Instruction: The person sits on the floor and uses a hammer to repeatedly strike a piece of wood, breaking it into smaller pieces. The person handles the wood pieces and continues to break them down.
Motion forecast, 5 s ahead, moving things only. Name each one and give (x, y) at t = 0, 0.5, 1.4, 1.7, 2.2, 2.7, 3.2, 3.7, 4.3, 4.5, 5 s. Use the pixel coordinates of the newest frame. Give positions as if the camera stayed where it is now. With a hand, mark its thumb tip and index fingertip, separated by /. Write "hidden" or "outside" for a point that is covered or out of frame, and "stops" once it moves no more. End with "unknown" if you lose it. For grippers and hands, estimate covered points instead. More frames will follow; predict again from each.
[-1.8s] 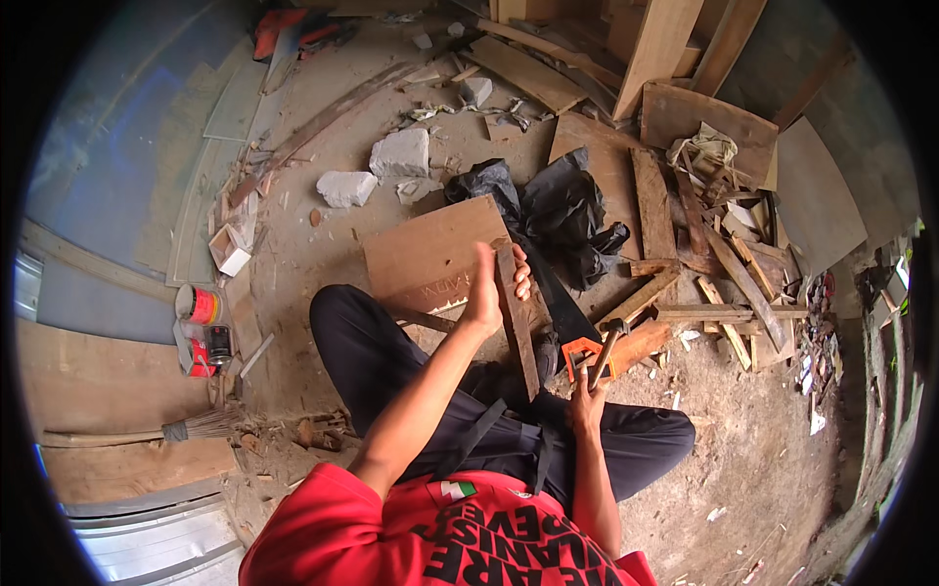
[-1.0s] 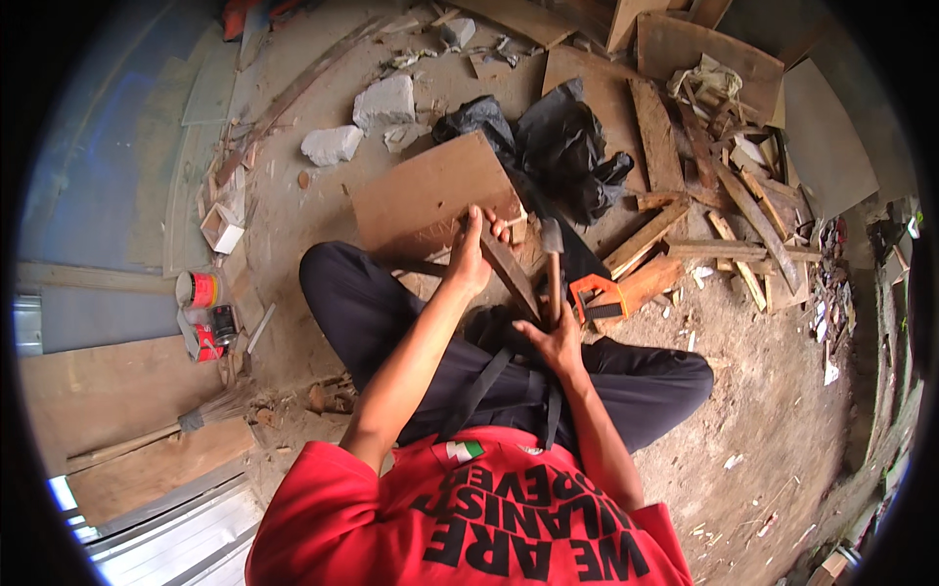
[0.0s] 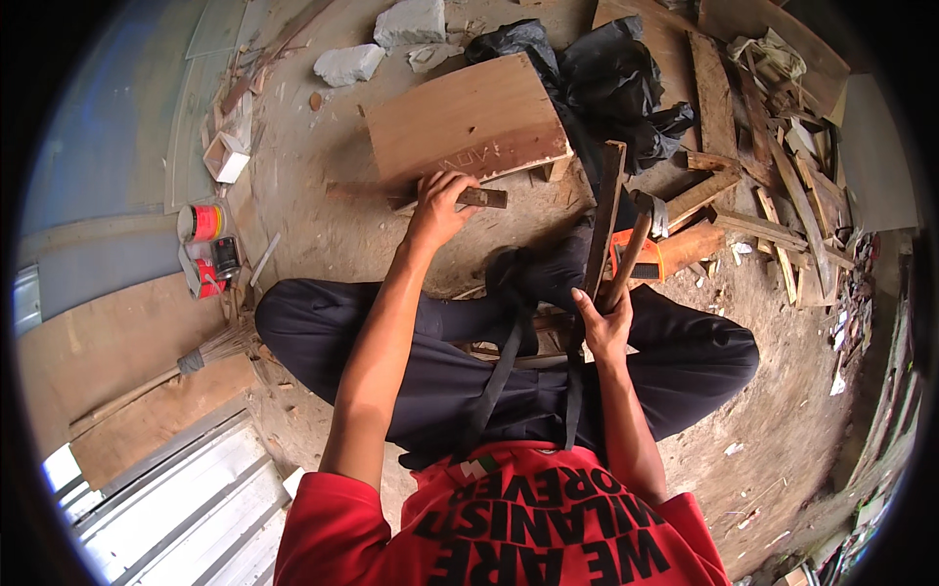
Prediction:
claw hammer with wooden handle: (634, 249) (468, 364) (571, 281) (504, 254) (586, 198) (621, 197) stops
short dark wooden batten: (603, 223) (541, 256) (629, 223) (538, 226) (538, 199) (523, 198) (522, 213) (600, 161) (527, 142) (518, 154) (505, 177)
short dark wooden batten: (425, 195) (378, 154) (313, 144) (362, 154) (372, 142) (395, 152) (381, 133) (401, 140) (484, 149) (485, 163) (470, 189)
left hand: (479, 207)/(474, 185) (406, 165)/(391, 149) (370, 122)/(360, 70) (390, 128)/(386, 95) (383, 106)/(401, 84) (393, 108)/(409, 86) (352, 83)/(383, 63) (293, 62)/(361, 48) (469, 30)/(493, 58) (477, 41)/(483, 61) (458, 37)/(483, 61)
right hand: (578, 290)/(595, 286) (569, 340)/(599, 324) (659, 260)/(663, 229) (597, 243)/(598, 216) (642, 226)/(648, 209) (566, 216)/(566, 194) (561, 213)/(556, 198) (587, 217)/(597, 192) (530, 193)/(549, 170) (498, 203)/(523, 168) (495, 223)/(487, 211)

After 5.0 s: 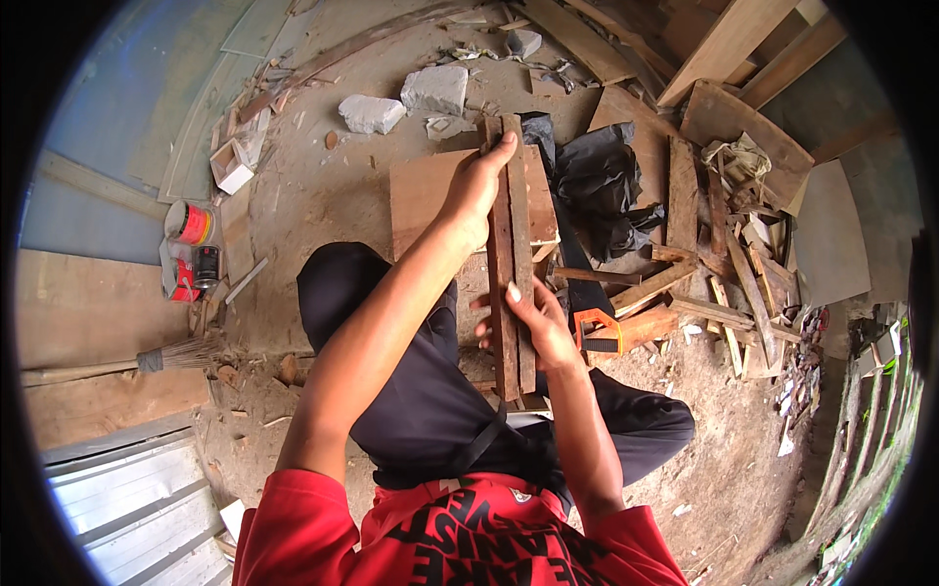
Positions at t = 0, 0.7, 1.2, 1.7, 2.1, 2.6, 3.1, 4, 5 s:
short dark wooden batten: (521, 252) (530, 252) (485, 218) (499, 225) (492, 218) (506, 242) (521, 256) (660, 264) (660, 264)
short dark wooden batten: (500, 256) (509, 250) (471, 229) (535, 247) (515, 233) (502, 252) (521, 261) (670, 262) (670, 262)
left hand: (511, 131)/(518, 154) (559, 195)/(547, 202) (428, 109)/(436, 128) (353, 123)/(373, 139) (363, 126)/(387, 138) (440, 137)/(489, 154) (518, 187)/(519, 194) (499, 286)/(496, 219) (500, 293)/(491, 220)
right hand: (510, 287)/(499, 277) (483, 337)/(498, 305) (554, 320)/(537, 284) (677, 296)/(609, 251) (610, 248)/(602, 251) (525, 315)/(507, 321) (510, 340)/(509, 315) (663, 300)/(666, 305) (673, 310)/(671, 307)

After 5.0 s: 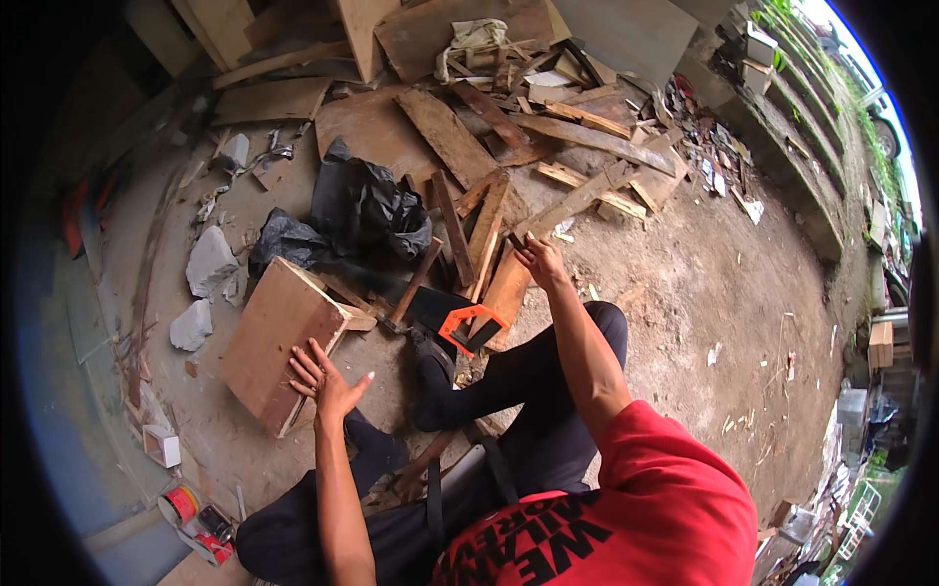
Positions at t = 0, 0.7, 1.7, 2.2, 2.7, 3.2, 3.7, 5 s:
long split wooden beam: (584, 198) (561, 276) (495, 275) (470, 281) (454, 284) (480, 276) (471, 275) (371, 238)
thin weathered plank: (594, 141) (594, 141) (594, 141) (536, 194) (555, 169) (604, 31) (561, 127) (561, 127)
left hand: (370, 381)/(307, 342) (478, 320)/(462, 302) (406, 376)/(385, 355) (353, 400)/(329, 373) (347, 380)/(327, 357) (361, 383)/(339, 357) (356, 393)/(334, 375) (301, 451)/(278, 440)
right hand: (530, 236)/(528, 234) (480, 345)/(492, 345) (508, 297)/(493, 307) (541, 257)/(532, 261) (581, 232)/(588, 235) (657, 118)/(662, 133) (507, 280)/(495, 287) (319, 284)/(354, 273)

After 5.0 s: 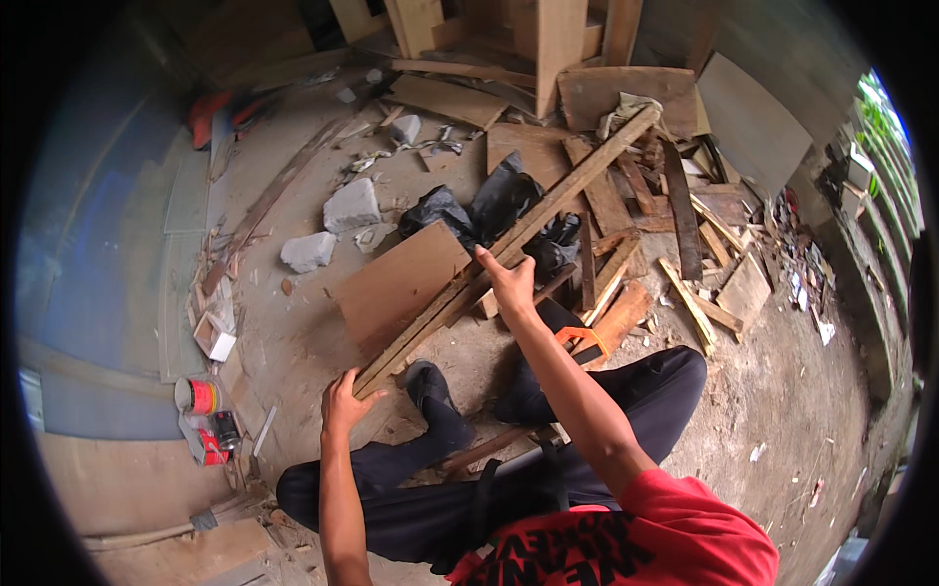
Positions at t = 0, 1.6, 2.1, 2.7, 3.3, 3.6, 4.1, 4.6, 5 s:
claw hammer with wooden handle: (553, 286) (553, 286) (553, 286) (494, 301) (490, 298) (512, 314) (547, 307) stops
long split wooden beam: (506, 246) (459, 232) (457, 211) stops
short light wooden slat: (716, 312) (716, 312) (716, 312) (716, 312) (716, 312) (716, 312) (716, 312) (723, 322) (732, 331)
left hand: (383, 389)/(363, 371) (505, 290)/(494, 265) (523, 281)/(513, 261) (498, 279)/(499, 262) (483, 302)/(493, 281) (528, 304)/(540, 287) (593, 281)/(608, 264) (609, 276)/(624, 264) (618, 247)/(629, 236)
right hand: (481, 249)/(506, 256) (585, 280)/(586, 296) (583, 287)/(586, 300) (565, 273)/(569, 287) (609, 308)/(606, 320) (612, 324)/(611, 335) (712, 300)/(712, 301) (702, 319)/(704, 307) (733, 329)/(736, 330)

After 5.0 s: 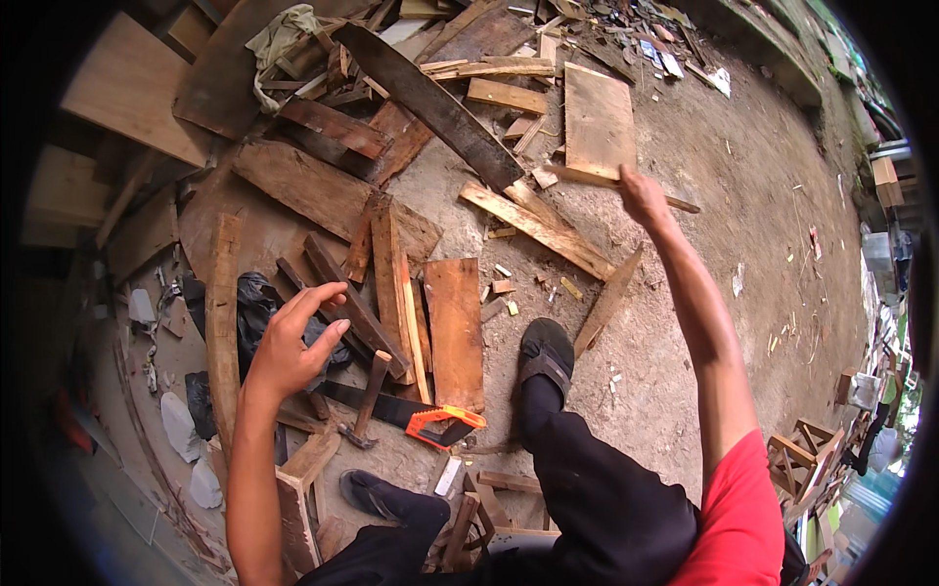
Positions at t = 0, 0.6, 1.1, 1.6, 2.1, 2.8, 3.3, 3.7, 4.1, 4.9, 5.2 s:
claw hammer with wooden handle: (370, 396) (370, 396) (370, 396) (370, 396) (370, 396) (370, 396) (370, 396) (370, 396) (370, 396) (368, 421) (357, 422)
long split wooden beam: (223, 344) (223, 344) (223, 344) (223, 344) (223, 344) (223, 344) (223, 344) (223, 344) (223, 344) (265, 409) (279, 416)
short light wooden slat: (619, 186) (350, 138) stops
pale rough wooden slat: (531, 224) (500, 217) (486, 213) (427, 125) stops
pale narrow wooden slat: (560, 227) (560, 227) (560, 227) (560, 227) (529, 205) (471, 151) stops
flat tapered wood scrap: (607, 302) (607, 302) (607, 302) (610, 305) (560, 256) (456, 125) (456, 125) hidden hidden hidden hidden
rectangular plywood board: (600, 122) (600, 122) (600, 122) (600, 122) (600, 122) (600, 122) (603, 113) (449, 51) (364, 91) stops
left hand: (342, 325)/(341, 286) (336, 348)/(332, 317) (332, 376)/(329, 352) (367, 360)/(366, 338) (366, 364)/(365, 342) (367, 367)/(365, 346) (357, 360)/(355, 340) (363, 366)/(362, 343) (342, 396)/(325, 398) (259, 510)/(238, 502) (289, 514)/(254, 501)
right hand: (618, 179)/(624, 177) (467, 182)/(478, 145) (522, 218)/(526, 214) (601, 278)/(642, 261) (553, 248)/(570, 222) (568, 114)/(572, 109) (591, 139)/(589, 144) (468, 146)/(462, 154) (424, 310)/(433, 313) (387, 406)/(389, 393) (378, 422)/(403, 388)

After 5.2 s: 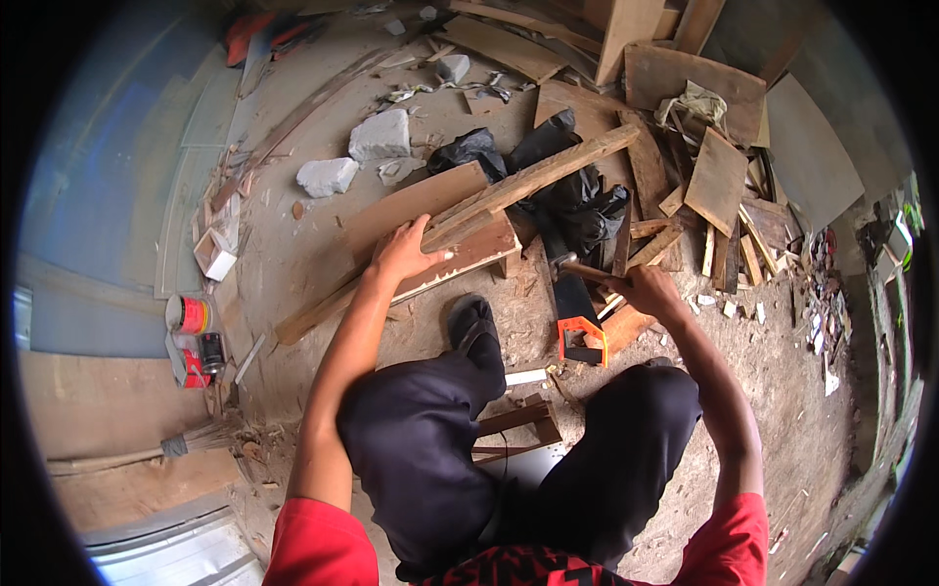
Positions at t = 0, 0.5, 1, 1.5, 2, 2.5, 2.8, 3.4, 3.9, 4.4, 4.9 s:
claw hammer with wooden handle: (590, 272) (556, 195) (499, 197) (503, 187) (522, 198) (537, 212) (544, 210) (486, 205) (468, 214) (470, 222) (460, 229)
long split wooden beam: (455, 223) (448, 218) (413, 214) (406, 246) (378, 245) (341, 275) (339, 273) (461, 204) (443, 211) stops
left hand: (449, 251)/(425, 216) (378, 268)/(364, 239) (375, 277)/(356, 250) (379, 281)/(361, 251) (372, 263)/(354, 230) (374, 263)/(358, 232) (369, 267)/(352, 236) (377, 266)/(360, 238) (394, 262)/(368, 239) stops
right hand: (611, 284)/(631, 289) (591, 221)/(604, 243) (533, 215)/(546, 240) (531, 205)/(541, 211) (557, 225)/(562, 220) (569, 231)/(567, 221) (569, 232)/(570, 223) (527, 224)/(540, 223) (491, 237)/(494, 274) (483, 240)/(472, 264) (484, 232)/(482, 262)

